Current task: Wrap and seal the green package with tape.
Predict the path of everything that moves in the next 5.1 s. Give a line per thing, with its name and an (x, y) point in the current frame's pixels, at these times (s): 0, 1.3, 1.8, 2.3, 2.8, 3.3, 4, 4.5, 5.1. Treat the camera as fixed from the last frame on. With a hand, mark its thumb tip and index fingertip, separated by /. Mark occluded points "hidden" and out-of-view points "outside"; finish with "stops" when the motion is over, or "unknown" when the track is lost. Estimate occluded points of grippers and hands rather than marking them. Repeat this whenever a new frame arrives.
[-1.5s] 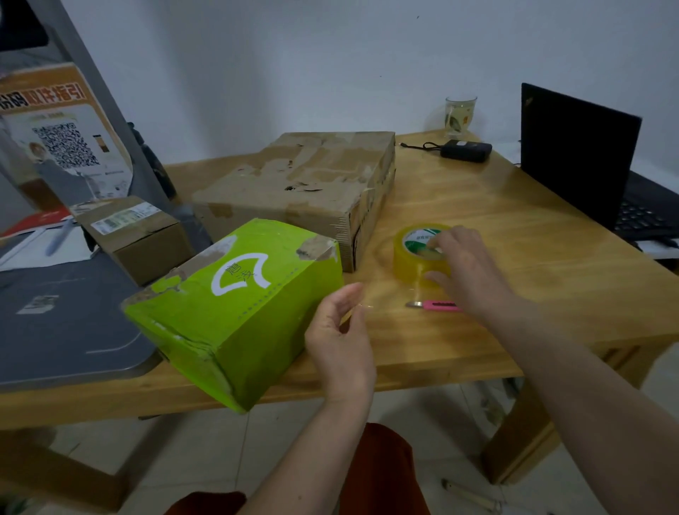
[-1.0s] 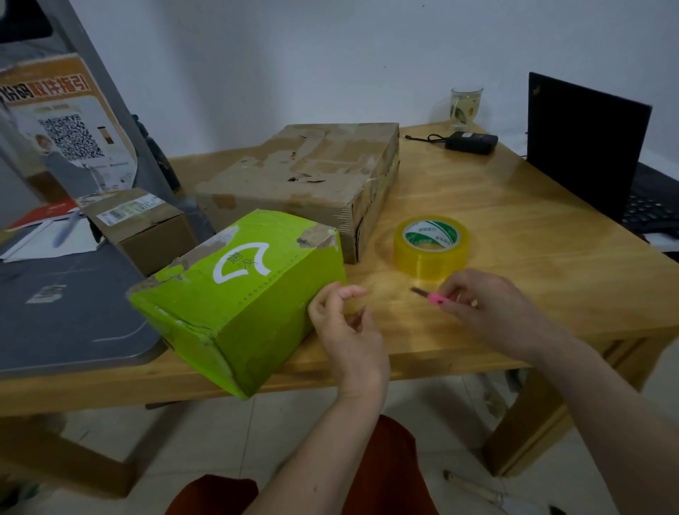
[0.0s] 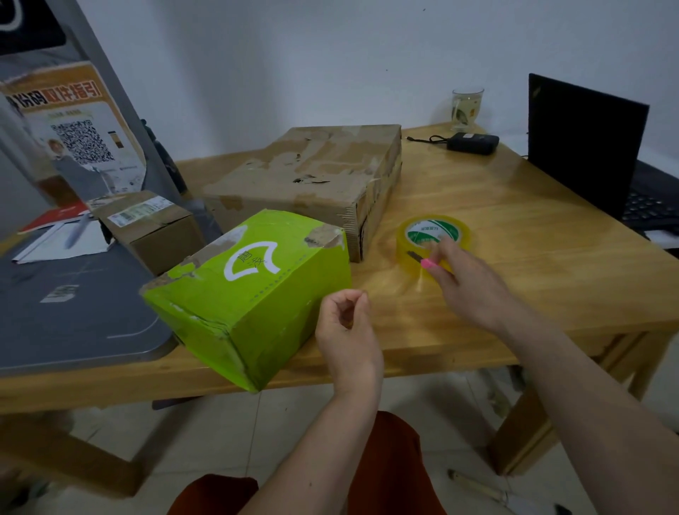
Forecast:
pink utility knife: (442, 274) (465, 310) stops
strip of clear tape: hidden (378, 313) (367, 330) (346, 331) (231, 285) (129, 288) (136, 261) (162, 261) (172, 273)
left hand: (360, 299)/(361, 296) (343, 313)/(337, 323) (337, 321)/(335, 326) (321, 314)/(318, 314) (196, 284)/(182, 286) (86, 281)/(72, 287) (102, 263)/(82, 273) (128, 255)/(111, 263) (139, 269)/(128, 273)
right hand: (423, 264)/(432, 270) (416, 269)/(397, 253) (437, 273)/(395, 235) (352, 259)/(344, 267) (265, 272)/(259, 296) (163, 257)/(163, 278) (166, 229)/(180, 265) (166, 214)/(203, 233) (179, 239)/(209, 243)

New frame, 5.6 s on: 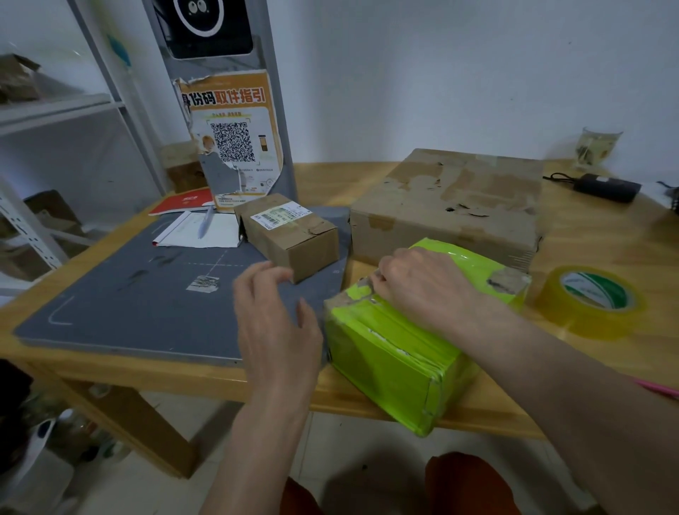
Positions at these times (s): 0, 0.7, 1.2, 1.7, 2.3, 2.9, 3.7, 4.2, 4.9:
yellowish packing tape roll: (590, 301) (590, 301) (590, 301) (590, 301) (590, 301) (590, 301) (590, 301) (590, 301) (641, 300)
pink utility knife: (663, 391) (663, 391) (663, 391) (663, 391) (663, 391) (663, 391) outside hidden hidden
left hand: (303, 296)/(290, 273) (385, 333)/(376, 304) (384, 352)/(335, 309) (351, 362)/(312, 314) (369, 306)/(343, 283) (503, 329)/(438, 261) (552, 344)/(521, 305) (544, 329)/(520, 290) (604, 316)/(600, 256)
right hand: (367, 264)/(382, 266) (366, 328)/(362, 284) (365, 338)/(351, 293) (355, 331)/(333, 298) (381, 325)/(371, 303) (559, 308)/(534, 295) outside (602, 316)/(607, 293) (629, 348)/(647, 317)

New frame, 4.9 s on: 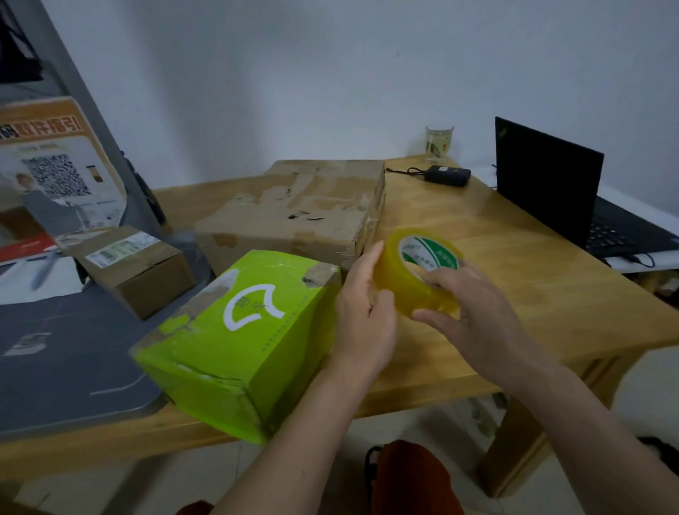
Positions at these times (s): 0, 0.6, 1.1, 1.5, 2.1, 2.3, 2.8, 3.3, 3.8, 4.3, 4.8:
yellowish packing tape roll: (420, 273) (349, 279) (288, 250) (266, 247) (261, 263) (262, 273) (262, 274) (266, 274) (251, 274) (230, 265) (231, 268)
left hand: (382, 295)/(382, 242) (366, 363)/(334, 290) (274, 246)/(268, 218) (246, 233)/(249, 209) (243, 256)/(259, 240) (244, 273)/(264, 280) (237, 282)/(263, 288) (238, 282)/(270, 260) (231, 253)/(247, 248) (201, 263)/(239, 254) (205, 271)/(239, 267)
right hand: (410, 316)/(419, 287) (336, 302)/(336, 294) (267, 213)/(266, 259) (259, 250)/(239, 240) (254, 261)/(234, 259) (266, 269)/(259, 282) (266, 278)/(262, 288) (267, 275)/(261, 287) (264, 281)/(247, 294) (236, 269)/(210, 264) (249, 276)/(234, 298)

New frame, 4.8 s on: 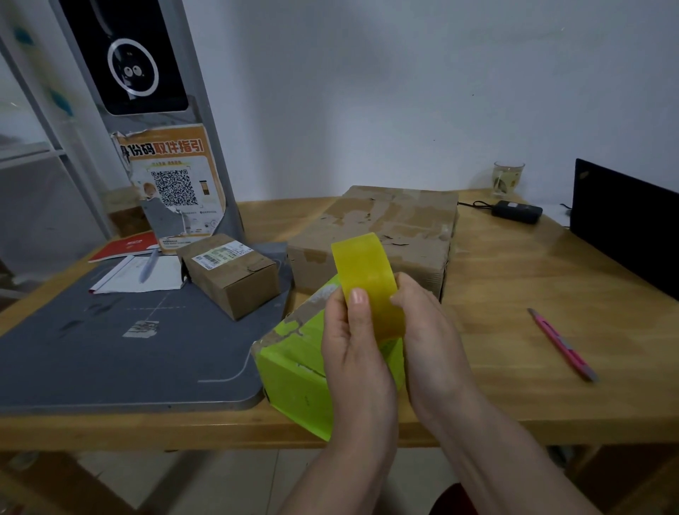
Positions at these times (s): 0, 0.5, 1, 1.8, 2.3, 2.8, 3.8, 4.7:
yellowish packing tape roll: (368, 286) (366, 283) (386, 286) (399, 305) (395, 302) (400, 307) (452, 280) (495, 312)
left hand: (361, 287)/(389, 286) (360, 283)/(385, 283) (367, 272)/(341, 237) (364, 293)/(361, 300) (366, 303)/(365, 302) (363, 292)/(365, 293) (370, 246)/(368, 253) (356, 259)/(363, 268)
right hand: (381, 294)/(375, 313) (381, 301)/(363, 308) (385, 303)/(379, 289) (376, 328)/(374, 301) (378, 317)/(377, 293) (369, 313)/(376, 295) (464, 301)/(482, 266) (509, 312)/(507, 266)

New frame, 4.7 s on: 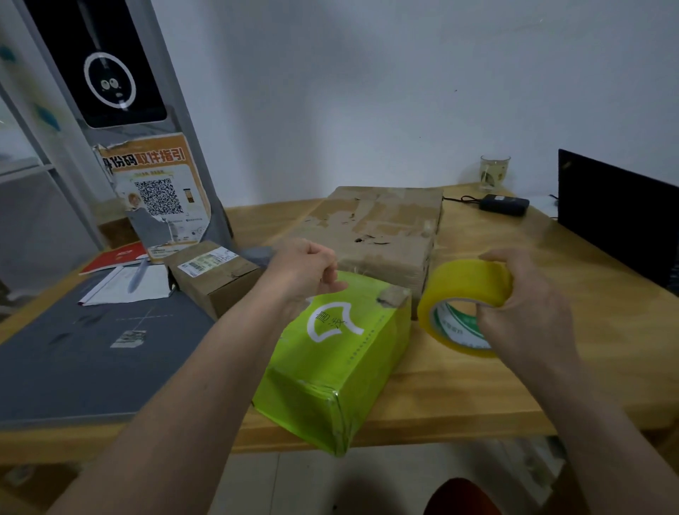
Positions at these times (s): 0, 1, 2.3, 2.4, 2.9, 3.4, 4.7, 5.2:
green cardboard package: (329, 356) (329, 356) (318, 356) (317, 355) (355, 346) (374, 368) (375, 362) (365, 363)
yellowish packing tape roll: (468, 307) (451, 334) (436, 339) (434, 341) (450, 257) (345, 237) (439, 275) (439, 277)
left hand: (331, 261)/(336, 269) (343, 267)/(342, 276) (391, 325)/(349, 267) (389, 326)/(357, 266) (381, 269)/(352, 245) (343, 288)/(339, 269) (343, 280)/(335, 252) (418, 307)/(379, 257)
right hand: (482, 307)/(478, 261) (461, 320)/(464, 299) (435, 320)/(451, 307) (435, 322)/(450, 308) (459, 251)/(481, 204) (357, 239)/(377, 237) (446, 272)/(447, 266) (454, 272)/(453, 263)

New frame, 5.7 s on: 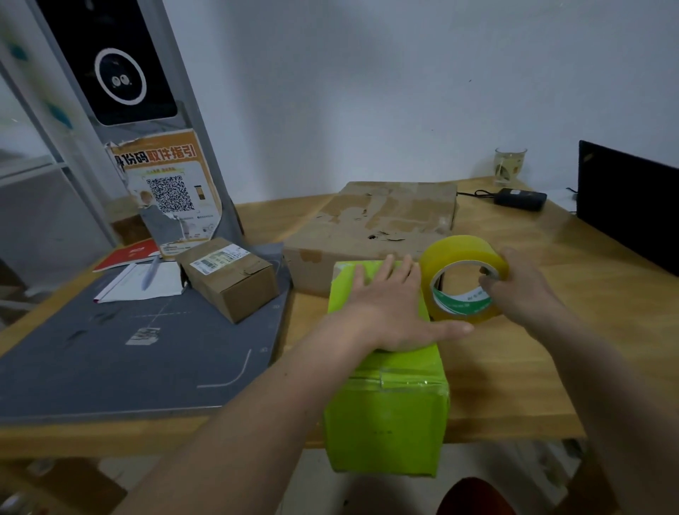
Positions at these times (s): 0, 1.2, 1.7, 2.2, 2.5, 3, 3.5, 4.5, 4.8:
green cardboard package: (386, 364) (365, 376) (365, 372) (366, 374) (363, 374) (365, 376) (372, 374) (360, 363) (366, 361)
yellowish packing tape roll: (464, 279) (318, 259) (409, 253) (455, 270) (455, 291) (452, 316) (454, 313) (434, 278) (370, 236)
left hand: (468, 328)/(419, 259) (340, 310)/(332, 284) (335, 309)/(328, 284) (333, 311)/(324, 286) (329, 310)/(323, 286) (337, 312)/(326, 272) (462, 332)/(419, 272) (388, 288)/(357, 264) (331, 293)/(334, 287)
right hand: (478, 274)/(478, 266) (337, 266)/(351, 255) (429, 239)/(434, 223) (478, 250)/(474, 240) (475, 274)/(476, 263) (474, 313)/(476, 292) (474, 311)/(475, 289) (438, 261)/(465, 238) (377, 242)/(397, 232)

